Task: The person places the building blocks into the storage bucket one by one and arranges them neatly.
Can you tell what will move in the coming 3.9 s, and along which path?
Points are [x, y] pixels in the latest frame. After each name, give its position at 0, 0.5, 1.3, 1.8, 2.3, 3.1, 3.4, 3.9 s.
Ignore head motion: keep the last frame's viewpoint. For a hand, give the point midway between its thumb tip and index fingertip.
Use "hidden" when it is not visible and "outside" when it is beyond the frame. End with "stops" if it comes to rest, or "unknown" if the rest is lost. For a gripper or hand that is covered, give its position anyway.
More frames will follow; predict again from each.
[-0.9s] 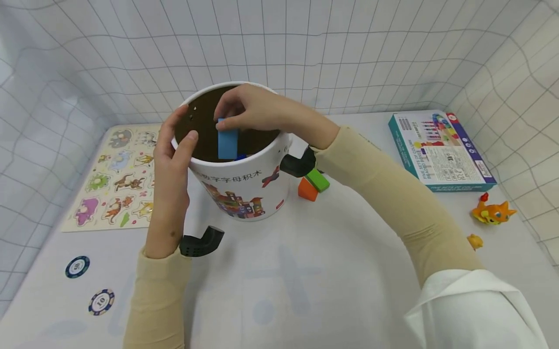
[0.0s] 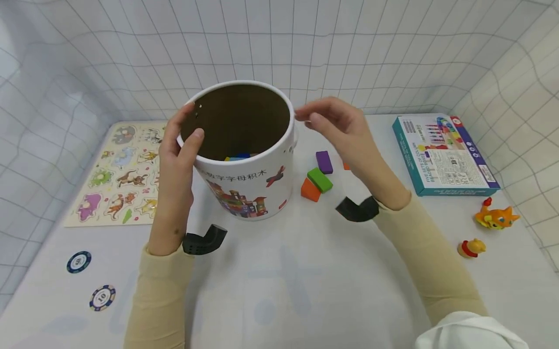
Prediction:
green rectangular block: [320, 180] [320, 180] [321, 178] [323, 180] [330, 163] [248, 126] [232, 128] hidden
right hand: [295, 119] [324, 179] [318, 181] [323, 178] [333, 159] [256, 119] [230, 119] [219, 112]

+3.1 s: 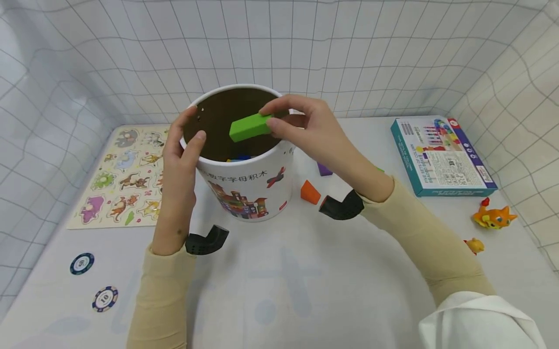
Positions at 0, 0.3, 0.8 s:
green rectangular block: [250, 127] [233, 130] hidden
right hand: [257, 121] [231, 121] [220, 114]

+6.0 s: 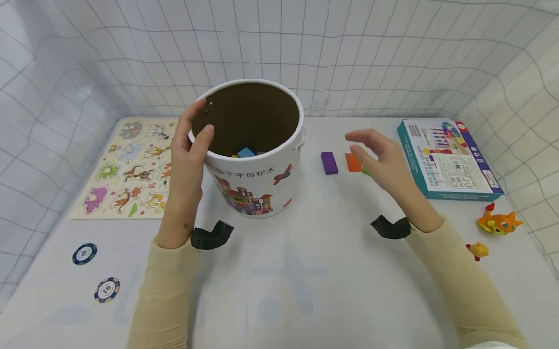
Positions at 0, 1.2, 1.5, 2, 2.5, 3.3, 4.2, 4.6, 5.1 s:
green rectangular block: [365, 171] [376, 172] [375, 165] [317, 140] [260, 130] [248, 137] hidden hidden hidden
small orange wedge block: [353, 162] [353, 162] [353, 162] [353, 162] [353, 162] [353, 162] [353, 162] [351, 153] [347, 144]
right hand: [340, 142] [364, 171] [362, 164] [305, 141] [243, 132] [233, 136] [338, 151] [332, 162] [336, 145]

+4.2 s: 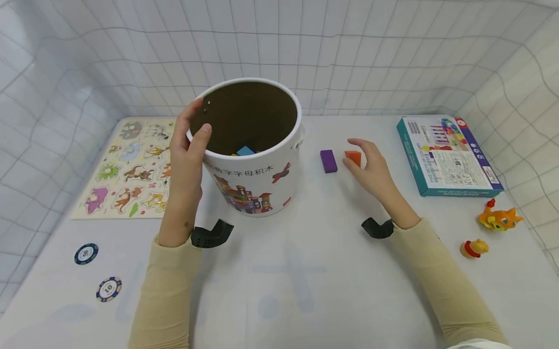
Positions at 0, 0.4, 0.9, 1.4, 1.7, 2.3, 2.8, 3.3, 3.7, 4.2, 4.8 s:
small orange wedge block: [353, 157] [350, 151] [346, 143] [349, 147] [341, 136] [297, 109] [264, 123] [259, 125] hidden hidden hidden
right hand: [337, 150] [331, 161] [336, 143] [338, 146] [328, 136] [283, 112] [244, 126] [239, 136] [237, 125] [318, 134] [316, 166]

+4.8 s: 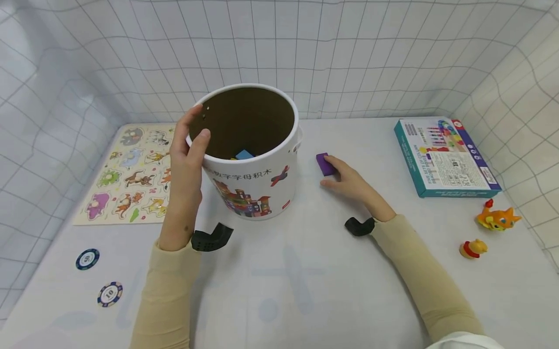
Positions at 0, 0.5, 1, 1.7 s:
purple rectangular block: [326, 164] [322, 162] [323, 140] [244, 122]
right hand: [315, 169] [318, 164] [327, 135] [243, 120]

